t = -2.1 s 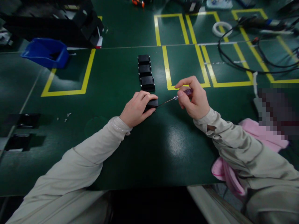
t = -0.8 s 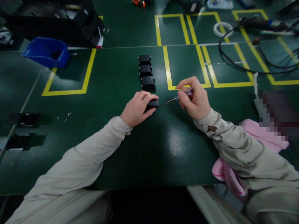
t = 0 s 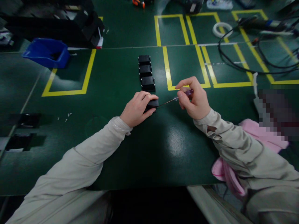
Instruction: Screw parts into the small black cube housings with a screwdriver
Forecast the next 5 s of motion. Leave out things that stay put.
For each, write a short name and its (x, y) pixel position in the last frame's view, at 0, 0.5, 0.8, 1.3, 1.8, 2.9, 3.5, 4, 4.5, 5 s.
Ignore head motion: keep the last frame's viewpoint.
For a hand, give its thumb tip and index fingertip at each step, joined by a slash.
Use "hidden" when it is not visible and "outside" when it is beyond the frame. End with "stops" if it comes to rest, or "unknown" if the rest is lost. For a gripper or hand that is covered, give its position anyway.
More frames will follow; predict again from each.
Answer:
right hand: (177, 94)/(176, 90) (177, 94)/(176, 90) (177, 93)/(176, 89) (176, 95)/(176, 94) (178, 94)/(176, 93) (178, 96)/(176, 93) (176, 96)/(176, 96) (177, 96)/(175, 90) (175, 96)/(177, 97) (177, 94)/(177, 95)

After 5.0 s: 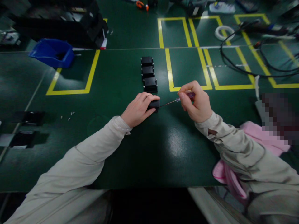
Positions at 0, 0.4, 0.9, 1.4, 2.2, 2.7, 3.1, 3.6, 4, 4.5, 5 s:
right hand: (180, 95)/(179, 96) (180, 95)/(179, 93) stops

